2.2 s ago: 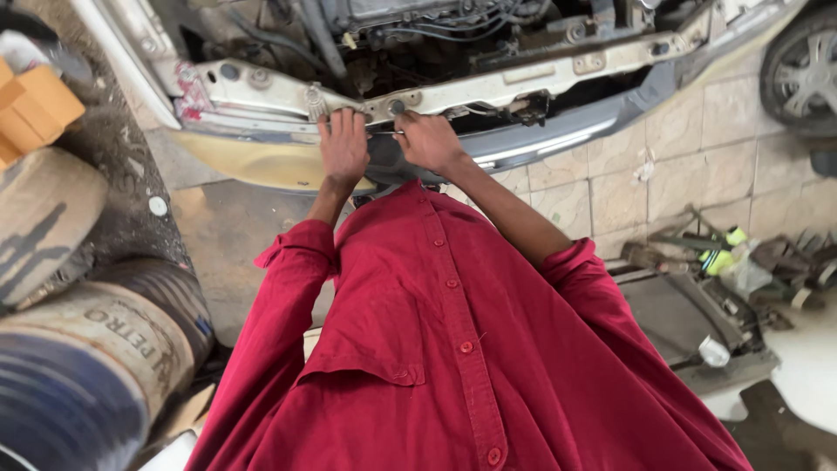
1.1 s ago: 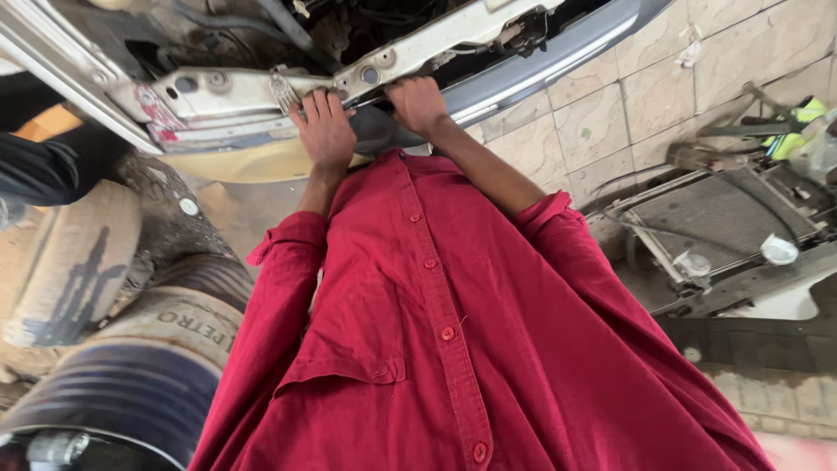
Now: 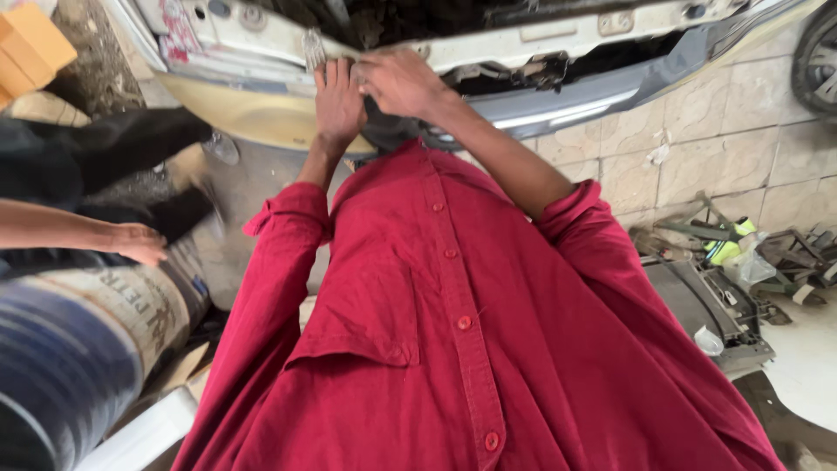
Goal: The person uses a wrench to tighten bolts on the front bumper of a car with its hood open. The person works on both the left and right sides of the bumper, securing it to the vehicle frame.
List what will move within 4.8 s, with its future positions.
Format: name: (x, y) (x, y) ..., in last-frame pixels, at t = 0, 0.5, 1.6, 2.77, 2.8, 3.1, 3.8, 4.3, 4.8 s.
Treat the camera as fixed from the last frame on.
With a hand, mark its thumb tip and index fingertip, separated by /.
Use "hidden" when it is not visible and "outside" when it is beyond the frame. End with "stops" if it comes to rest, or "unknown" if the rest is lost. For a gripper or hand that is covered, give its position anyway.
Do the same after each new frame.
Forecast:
left hand: (363, 85)/(359, 65) (361, 85)/(359, 71) (356, 90)/(361, 67) (370, 114)/(371, 100) (371, 117)/(374, 102) (370, 91)/(380, 91) (356, 63)/(372, 79) (357, 80)/(362, 83) (362, 76)/(363, 77)
right hand: (363, 89)/(359, 73) (373, 87)/(368, 82) (358, 91)/(362, 84) (369, 74)/(380, 72) (367, 73)/(379, 71) (366, 88)/(372, 89) (358, 66)/(354, 64) (361, 79)/(356, 77) (371, 73)/(364, 73)

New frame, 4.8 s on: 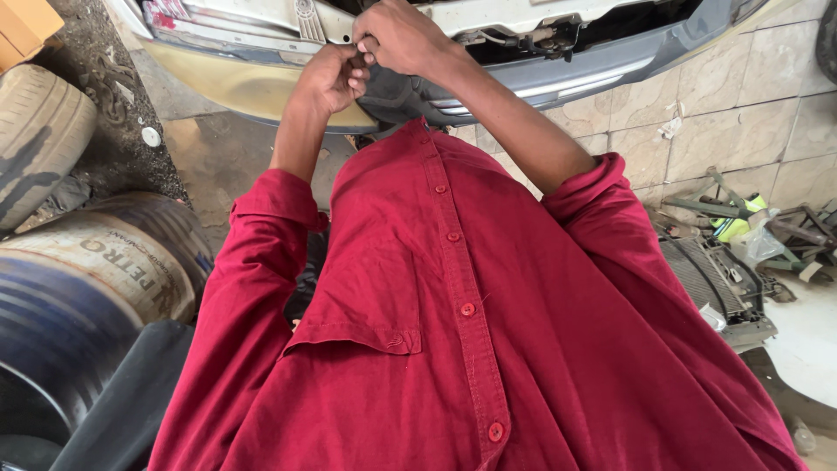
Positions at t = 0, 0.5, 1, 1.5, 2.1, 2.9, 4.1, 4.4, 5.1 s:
small silver wrench: (361, 48) (361, 51) (377, 51) (373, 51) (380, 43) (386, 52) (380, 46) (370, 42) (370, 44)
left hand: (361, 48)/(363, 49) (362, 50)/(365, 46) (377, 47)/(384, 43) (383, 85)/(369, 50) (400, 80)/(368, 49) (380, 69)/(366, 50) (373, 73)/(364, 43) stops
right hand: (371, 44)/(364, 45) (368, 45)/(361, 44) (391, 56)/(387, 42) (387, 57)/(394, 52) (392, 42)/(401, 39) (413, 51)/(408, 50) (401, 46)/(398, 37) (387, 45)/(385, 34) (387, 45)/(385, 35)

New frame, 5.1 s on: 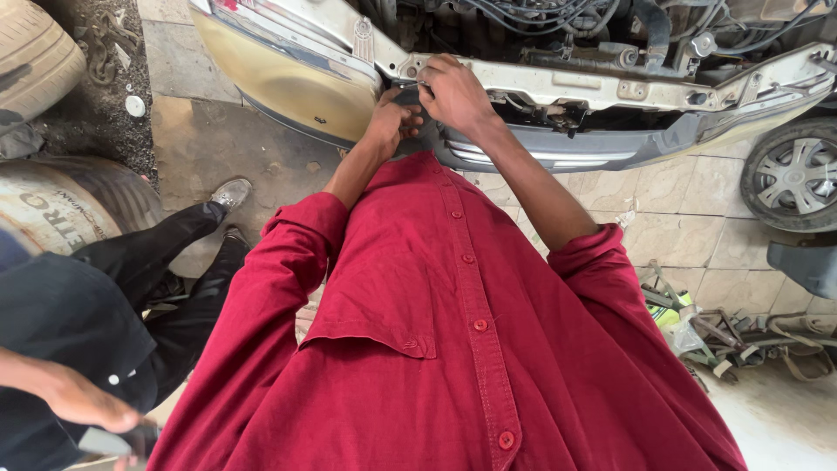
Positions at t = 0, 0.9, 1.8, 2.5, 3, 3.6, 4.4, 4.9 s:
small silver wrench: (409, 82) (403, 79) (418, 99) (404, 100) (403, 91) (396, 96) (403, 80) (408, 82)
left hand: (407, 108)/(403, 80) (405, 107)/(412, 85) (410, 99)/(423, 96) (401, 81)/(412, 85) (395, 76)/(418, 75) (385, 71)/(403, 71) (388, 62)/(414, 76) (395, 65)/(412, 81)
right hand: (424, 87)/(425, 79) (407, 83)/(406, 77) (429, 104)/(424, 95) (414, 114)/(409, 98) (409, 100)/(407, 90) (399, 100)/(398, 89) (417, 81)/(423, 76) (421, 73)/(433, 93)

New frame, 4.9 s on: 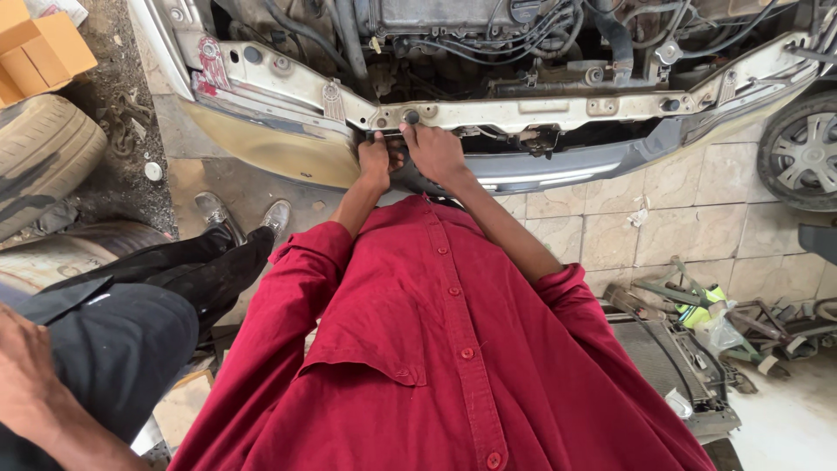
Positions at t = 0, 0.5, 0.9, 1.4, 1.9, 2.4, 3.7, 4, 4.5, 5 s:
small silver wrench: (392, 132) (399, 130) (401, 130) (407, 135) (414, 138) (424, 143) (425, 149) (436, 148) (436, 148) (431, 135)
left hand: (379, 118)/(396, 130) (382, 117)/(394, 126) (385, 117)/(393, 125) (392, 123)/(402, 126) (399, 126)/(410, 130) (413, 131)/(424, 140) (414, 129)/(425, 137) (420, 136)/(432, 144) (418, 122)/(428, 136) (418, 111)/(438, 122)
right hand: (401, 125)/(416, 139) (410, 118)/(422, 138) (415, 119)/(415, 141) (422, 118)/(413, 130) (431, 123)/(422, 127) (443, 129)/(438, 124) (442, 127)/(427, 133) (452, 128)/(437, 134) (445, 146)/(441, 152) (431, 138)/(440, 139)

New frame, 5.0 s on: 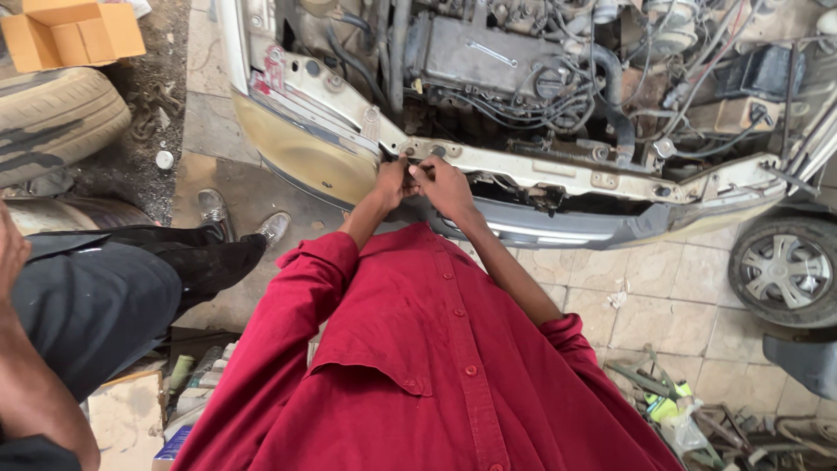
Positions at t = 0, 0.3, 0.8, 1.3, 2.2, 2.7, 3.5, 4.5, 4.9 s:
small silver wrench: (413, 167) (408, 161) (408, 162) (405, 163) (376, 148) (376, 145) (410, 159) (419, 160) (435, 166)
left hand: (406, 143)/(423, 158) (405, 143)/(425, 149) (398, 148)/(425, 162) (402, 152)/(418, 165) (394, 133)/(411, 130) (402, 139)/(412, 128) (414, 148)/(431, 141) (427, 155)/(435, 168) (437, 156)/(444, 178)
right hand: (412, 168)/(421, 172) (402, 164)/(415, 162) (413, 157)/(413, 158) (408, 160)/(412, 162) (374, 158)/(385, 147) (373, 157)/(387, 145) (415, 159)/(422, 153) (420, 158)/(449, 142) (439, 165)/(443, 171)

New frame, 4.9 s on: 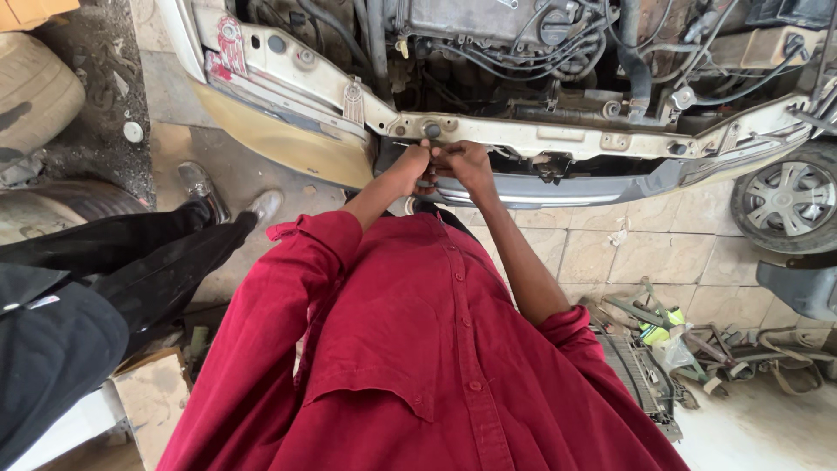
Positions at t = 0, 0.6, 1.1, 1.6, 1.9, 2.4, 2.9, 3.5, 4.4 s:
small silver wrench: (430, 147) (436, 148) (433, 146) (433, 148) (431, 160) (408, 165) (423, 177) (513, 190) (556, 205)
left hand: (432, 134)/(440, 157) (433, 140)/(444, 159) (435, 136)/(441, 154) (436, 143)/(439, 158) (434, 143)/(440, 163) (428, 174)/(430, 187) (425, 195)/(424, 202) (515, 171)/(511, 180) (550, 194)/(549, 199)
right hand: (434, 148)/(439, 150) (436, 140)/(428, 157) (432, 141)/(425, 158) (431, 135)/(420, 151) (428, 148)/(421, 164) (419, 187)/(413, 189) (412, 200)/(406, 197) (516, 206)/(504, 197) (566, 222)/(561, 210)

